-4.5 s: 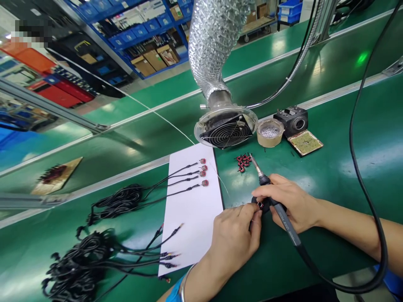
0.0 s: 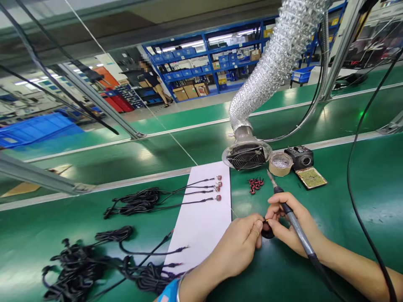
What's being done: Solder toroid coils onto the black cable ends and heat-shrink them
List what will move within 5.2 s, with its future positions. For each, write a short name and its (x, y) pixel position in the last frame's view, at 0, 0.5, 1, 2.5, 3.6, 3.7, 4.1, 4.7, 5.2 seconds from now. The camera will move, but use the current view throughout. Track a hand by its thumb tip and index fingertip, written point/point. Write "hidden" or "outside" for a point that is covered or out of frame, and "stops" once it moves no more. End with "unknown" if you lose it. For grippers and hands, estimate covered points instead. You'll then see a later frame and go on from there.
soldering iron: (290, 214) (289, 212) (290, 213) (289, 225) (285, 231) (285, 231) (281, 232) (320, 240) (315, 238)
solder wire: (171, 136) (180, 132) (177, 131) (196, 138) (185, 148) (189, 146) (182, 142) (184, 152) (185, 151)
left hand: (263, 219)/(262, 241) (260, 217)/(264, 238) (264, 224)/(267, 235) (269, 228)/(259, 239) (264, 231)/(263, 242) (263, 231)/(261, 241) (259, 228)/(257, 236) stops
right hand: (270, 220)/(269, 204) (269, 221)/(270, 203) (272, 220)/(270, 206) (268, 224)/(270, 218) (270, 228)/(265, 227) (270, 227)/(262, 227) (270, 228)/(260, 225) (300, 235)/(293, 229) (296, 232)/(290, 227)

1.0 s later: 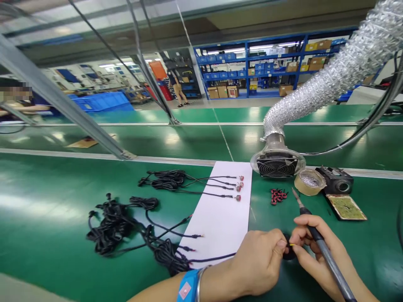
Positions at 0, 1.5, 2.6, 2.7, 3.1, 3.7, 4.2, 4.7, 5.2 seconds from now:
soldering iron: (319, 240) (318, 253) (313, 258) (313, 258) (307, 257) (361, 285) (354, 280) (350, 288) outside
red toroid coil: hidden hidden (286, 253) (285, 252) (286, 249) (286, 245) stops
bundled black cable: (171, 256) (178, 251) (176, 250) (177, 251) (181, 251) (179, 252) stops
solder wire: (219, 126) (235, 136) (222, 143) (226, 141) (221, 137) (220, 147) stops
left hand: (286, 242)/(286, 255) (294, 248)/(278, 256) (285, 250)/(281, 260) (283, 249)/(279, 259) (278, 244)/(274, 252) stops
right hand: (294, 240)/(296, 224) (292, 243)/(296, 238) (294, 248)/(290, 246) (293, 248)/(287, 244) (293, 248)/(283, 241) (332, 270)/(324, 259) (326, 264)/(320, 256) (326, 276)/(313, 260) (327, 294)/(310, 277)

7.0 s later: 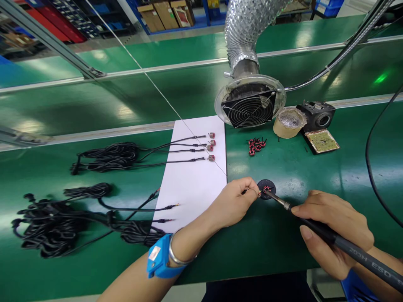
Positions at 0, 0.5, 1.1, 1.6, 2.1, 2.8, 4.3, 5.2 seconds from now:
soldering iron: (329, 236) (329, 234) (333, 224) (289, 200) (285, 203) (305, 211) (339, 240) (351, 238)
bundled black cable: (139, 233) (139, 233) (139, 233) (139, 235) (139, 233) (144, 233) (155, 234) (155, 233)
solder wire: (157, 89) (157, 89) (155, 90) (148, 86) (157, 87) (154, 94) (164, 107) (165, 107)
left hand: (257, 190)/(256, 199) (256, 190)/(256, 198) (255, 192)/(256, 198) (255, 192)/(254, 200) (260, 191)/(255, 204) (264, 194)/(259, 204) (259, 197)/(257, 206) (259, 197)/(258, 206)
right hand: (309, 225)/(295, 216) (308, 223)/(294, 214) (312, 216)/(305, 200) (272, 191)/(260, 190) (273, 195)/(260, 192) (287, 196)/(273, 192) (315, 231)/(301, 220) (323, 229)/(316, 214)

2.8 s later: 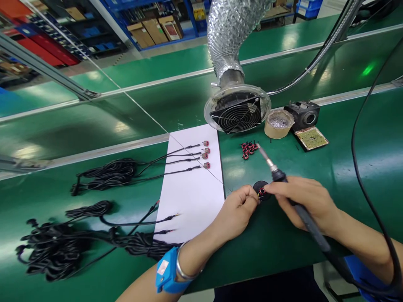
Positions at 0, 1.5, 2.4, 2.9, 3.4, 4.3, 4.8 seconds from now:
soldering iron: (297, 207) (329, 232) (338, 229) (282, 195) (283, 204) (283, 209) (336, 209)
bundled black cable: (145, 245) (155, 244) (155, 243) (152, 243) (152, 244) (152, 244) (157, 244)
solder wire: (145, 112) (155, 122) (156, 122) (145, 114) (146, 112) (148, 113) (153, 115)
left hand: (260, 195)/(256, 206) (255, 199)/(255, 207) (256, 199)/(255, 207) (256, 190)/(254, 203) (258, 193)/(254, 208) (262, 193)/(257, 204) (261, 189)/(259, 197)
right hand: (280, 195)/(265, 192) (307, 226)/(292, 217) (314, 223)/(304, 209) (265, 190)/(256, 190) (268, 195)/(254, 195) (270, 196)/(257, 192) (311, 204)/(301, 193)

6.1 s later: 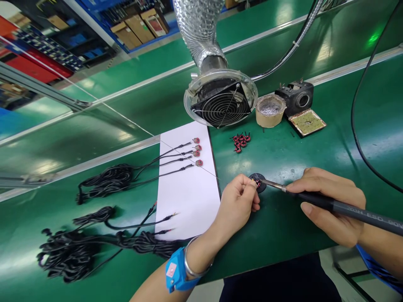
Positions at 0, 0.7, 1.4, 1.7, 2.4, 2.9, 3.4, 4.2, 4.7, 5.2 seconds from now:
soldering iron: (329, 204) (341, 170) (277, 187) (283, 180) (287, 176) (286, 182) (287, 182) (287, 183) (286, 185) (291, 185)
red toroid coil: (258, 183) (258, 183) (255, 185) (264, 182) (274, 182) (274, 186) (275, 185) (271, 192) (273, 193) (278, 189)
bundled black cable: (152, 245) (148, 246) (148, 245) (143, 245) (144, 248) (145, 246) (143, 246) (141, 247) stops
solder wire: (129, 119) (120, 115) (116, 118) (113, 113) (116, 96) (135, 92) (126, 100) (128, 98) (129, 99) (135, 97)
left hand: (257, 181)/(254, 191) (256, 182)/(254, 195) (256, 201)/(255, 185) (257, 194)/(256, 187) (260, 196)/(263, 193) (258, 199)/(265, 197) (258, 197)/(263, 197) (258, 197)/(263, 196) (259, 199)/(264, 198) (261, 201)/(264, 197)
right hand: (305, 203)/(289, 193) (304, 161)/(297, 148) (262, 188)/(254, 181) (265, 185)/(259, 173) (268, 187)/(263, 174) (270, 192)/(256, 176) (274, 190)/(259, 176) (274, 198)/(258, 179) (270, 200)/(256, 184) (268, 195)/(259, 180)

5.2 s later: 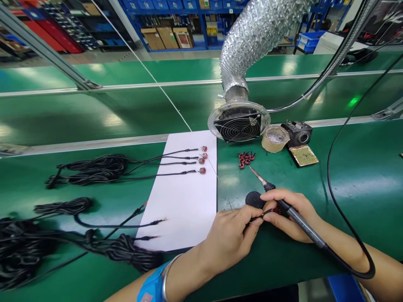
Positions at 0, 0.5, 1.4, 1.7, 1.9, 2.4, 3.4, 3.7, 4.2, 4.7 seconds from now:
soldering iron: (288, 208) (290, 211) (292, 199) (293, 192) (299, 182) (207, 165) (225, 174) (215, 179) (225, 183) (284, 177)
red toroid coil: (276, 211) (276, 210) hidden hidden hidden hidden (201, 172) stops
bundled black cable: (128, 251) (127, 253) (125, 259) (147, 255) (148, 260) (54, 177) (87, 175) stops
bundled black cable: hidden hidden hidden hidden hidden hidden hidden (49, 231) (47, 250) (43, 282)
solder wire: (173, 105) (173, 98) (132, 86) (81, 108) (118, 90) (44, 41) (37, 109) (54, 107) (95, 103) (144, 100)
left hand: (258, 220)/(261, 216) (257, 218)/(261, 217) (216, 238)/(213, 241) (156, 262)/(164, 247) (146, 261)/(150, 254) (36, 178)/(39, 170) (71, 180)/(62, 188) (81, 183)/(74, 194) unknown
right hand: (266, 215)/(261, 198) (267, 217)/(265, 206) (278, 210)/(273, 203) (277, 203)/(274, 194) (283, 194)/(282, 186) (201, 162)/(189, 161) (212, 174)/(206, 165) (207, 182)/(197, 173) (215, 183)/(203, 176) (268, 171)/(273, 164)

